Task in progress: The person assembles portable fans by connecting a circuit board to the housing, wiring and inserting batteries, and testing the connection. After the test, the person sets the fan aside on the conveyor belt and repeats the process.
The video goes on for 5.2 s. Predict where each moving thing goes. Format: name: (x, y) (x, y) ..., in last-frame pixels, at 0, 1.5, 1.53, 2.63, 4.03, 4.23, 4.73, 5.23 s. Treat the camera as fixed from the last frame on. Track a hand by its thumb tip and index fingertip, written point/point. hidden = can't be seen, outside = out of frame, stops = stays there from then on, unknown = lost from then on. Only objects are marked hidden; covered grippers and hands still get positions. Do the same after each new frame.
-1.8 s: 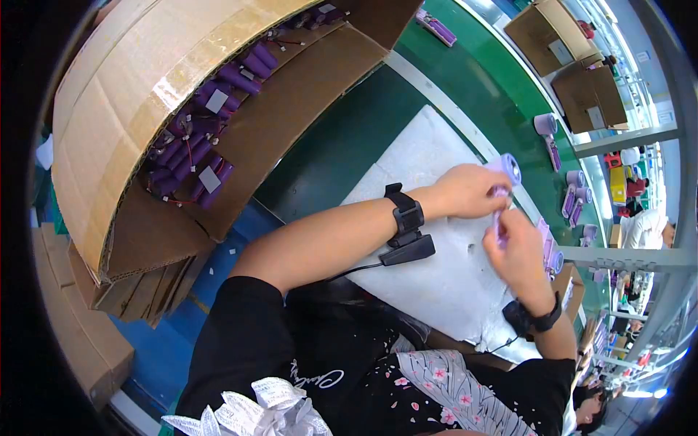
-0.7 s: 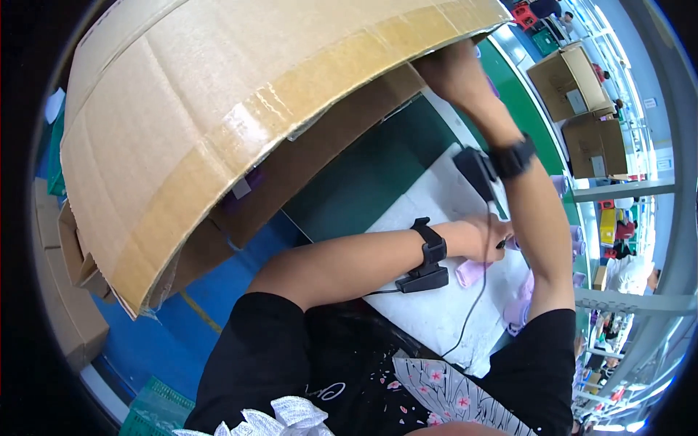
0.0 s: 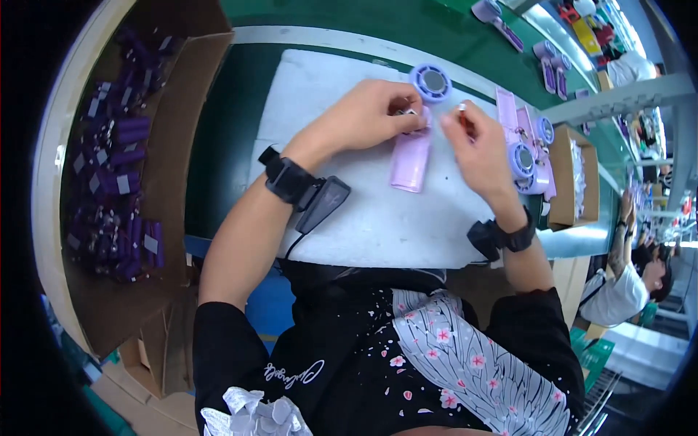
lilac fan with open pink handle: (420, 125) (428, 102) (428, 102) (428, 110) (438, 106) (433, 107) stops
purple battery pack: (469, 129) (440, 131) (442, 131) hidden hidden (448, 142) (466, 137) (466, 140)
left hand: (417, 123)/(411, 117) (403, 115)/(416, 103) (403, 115)/(415, 103) (398, 124)/(414, 111) (416, 111)/(438, 90) (411, 113)/(433, 92) (418, 115)/(437, 93) (416, 115)/(423, 97)
right hand: (443, 120)/(449, 128) (423, 126)/(433, 112) (425, 126)/(434, 113) (430, 137)/(432, 127) (434, 131)/(438, 130) (432, 128)/(435, 126) (438, 121)/(451, 95) (439, 121)/(449, 91)

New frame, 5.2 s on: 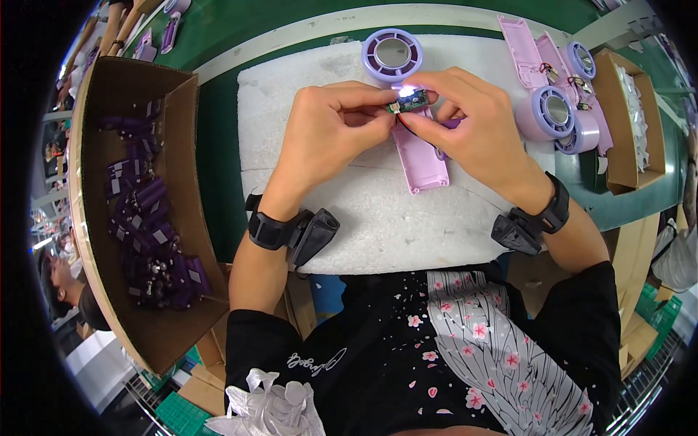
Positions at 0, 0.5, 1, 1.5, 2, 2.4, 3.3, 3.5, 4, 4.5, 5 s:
lilac fan with open pink handle: (407, 107) (405, 108) (407, 110) (411, 110) (407, 108) (407, 113) (382, 97) (379, 92) (384, 95) (385, 76) (382, 90)
purple battery pack: (449, 131) (443, 124) (451, 133) (456, 132) (452, 148) (452, 148) (437, 129) (434, 125) (438, 124) (439, 104) (437, 114)
white adhesive backing paper: hidden hidden hidden hidden hidden hidden (447, 121) (444, 116) (444, 119) (451, 100) hidden
left hand: (384, 120)/(391, 92) (381, 118)/(390, 98) (382, 125)/(393, 102) (387, 122)/(398, 101) (388, 118)/(410, 100) (392, 117)/(409, 103) (369, 121)/(386, 93) (369, 116)/(385, 90) (365, 118)/(387, 91) (371, 98)/(389, 70) (370, 108)/(386, 82)
right hand: (411, 119)/(408, 82) (406, 116)/(407, 87) (414, 116)/(409, 97) (419, 116)/(416, 100) (415, 112)/(429, 96) (415, 124)/(425, 108) (450, 142)/(454, 135) (451, 138)/(455, 130) (456, 138)/(460, 128) (467, 103)/(469, 92) (575, 83)/(576, 70)

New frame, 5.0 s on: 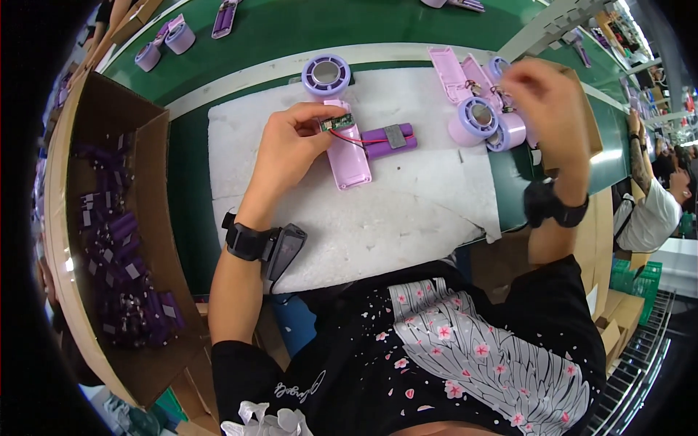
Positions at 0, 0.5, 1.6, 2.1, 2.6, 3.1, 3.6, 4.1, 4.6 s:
lilac fan with open pink handle: (339, 120) (355, 121) (357, 120) (359, 126) (363, 124) (358, 122) (368, 141) (370, 143) (493, 15)
purple battery pack: (388, 140) (404, 176) (384, 179) (373, 172) (376, 167) (371, 163) (381, 187) (382, 187) (497, 27)
left hand: (329, 136)/(343, 112) (338, 141)/(353, 115) (346, 140)/(355, 114) (346, 140)/(357, 119) (348, 142)/(359, 121) (355, 160)/(360, 123) (361, 179)/(365, 135) (358, 178)/(366, 132) (317, 108)/(307, 77)
right hand: (512, 96)/(512, 85) (401, 184)/(389, 161) (398, 213)/(367, 145) (385, 203)/(365, 156) (387, 197)/(372, 165) (376, 192)/(373, 155) (371, 170)/(363, 149) (378, 216)/(366, 163) (387, 145)/(389, 114)

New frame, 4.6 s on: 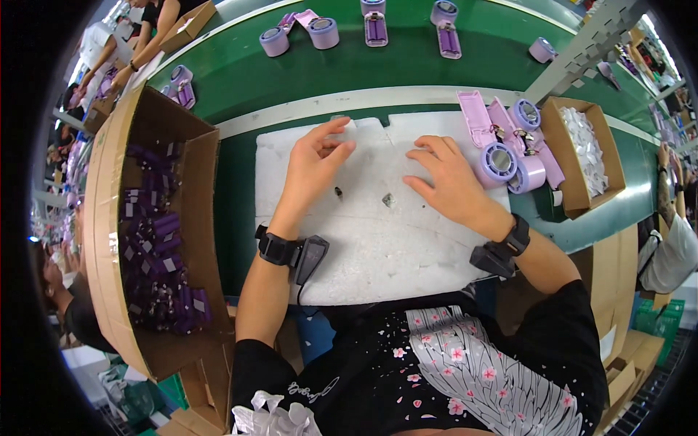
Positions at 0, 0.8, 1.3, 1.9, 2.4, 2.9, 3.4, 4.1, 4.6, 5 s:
lilac fan with open pink handle: (318, 29) (342, 21) (400, 222) (406, 212) (412, 208) (421, 187) (406, 170) (410, 175) stops
purple battery pack: hidden hidden hidden hidden (222, 154) (455, 168) (446, 179) (433, 193) (440, 173) (442, 172)
left hand: (354, 146)/(347, 117) (349, 42)/(337, 25) (357, 190)/(383, 195) (189, 183)/(181, 182) (227, 177)/(209, 153) (412, 214)/(404, 168) (395, 189)/(396, 167) (402, 190)/(395, 177) (400, 187)/(395, 183) (403, 192)/(398, 189)
right hand: (411, 180)/(413, 153) (421, 182)/(420, 165) (409, 222)/(405, 176) (415, 221)/(414, 196) (427, 208)/(426, 184) (431, 182)/(442, 162) (424, 183)/(429, 166) (417, 188)/(415, 175) (417, 177)/(424, 165) (417, 178)/(426, 170)

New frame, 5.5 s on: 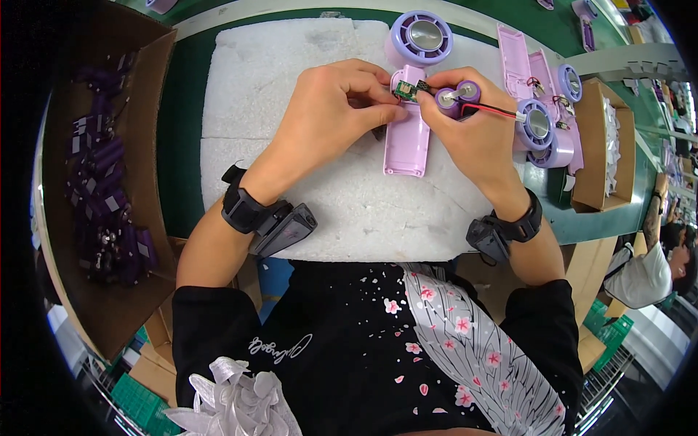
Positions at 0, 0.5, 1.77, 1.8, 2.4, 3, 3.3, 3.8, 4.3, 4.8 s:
purple battery pack: (457, 98) (450, 106) (448, 112) (450, 111) (474, 104) (473, 120) (464, 123) (450, 131) (451, 131) (444, 131)
left hand: (396, 113)/(389, 105) (396, 115)/(395, 99) (405, 96)/(415, 83) (406, 97)/(417, 84) (400, 106)/(426, 92) (410, 95)/(425, 76) (405, 92)/(423, 76) (396, 98)/(425, 77) stops
right hand: (422, 96)/(434, 84) (423, 105)/(429, 89) (426, 107)/(431, 91) (428, 107)/(433, 91) (441, 92)/(446, 75) (434, 102)/(436, 98) (428, 106)/(430, 102) (424, 115)/(428, 115) (426, 116)/(429, 116) (419, 115)/(423, 115)

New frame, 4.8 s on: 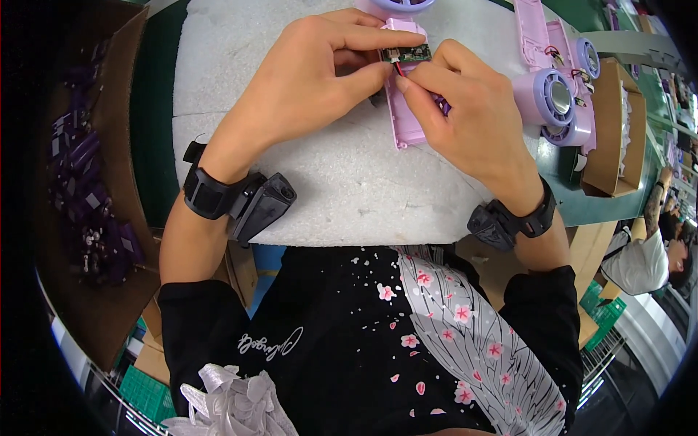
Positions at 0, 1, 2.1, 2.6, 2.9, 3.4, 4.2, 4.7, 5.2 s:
lilac fan with open pink handle: (405, 51) (404, 67) (376, 2) (376, 4) (381, 2) (385, 4) (367, 14) (364, 8) (333, 46)
purple battery pack: (442, 104) (457, 85) (448, 64) (442, 64) (444, 62) (440, 58) (434, 66) stops
white adhesive backing paper: hidden hidden (470, 64) (465, 56) (469, 56) (465, 54) (626, 54) hidden hidden
left hand: (379, 68)/(413, 44) (376, 82)/(407, 59) (348, 30)/outside (342, 29)/outside (353, 28)/outside (360, 27)/outside (346, 38)/(371, 7) (339, 27)/outside (316, 73)/(345, 38)
right hand: (411, 84)/(415, 84) (406, 78)/(411, 44) (465, 52)/(464, 11) (461, 82)/(471, 76) (469, 74)/(478, 68) (468, 83)/(476, 78) (633, 65)/(632, 70) outside outside

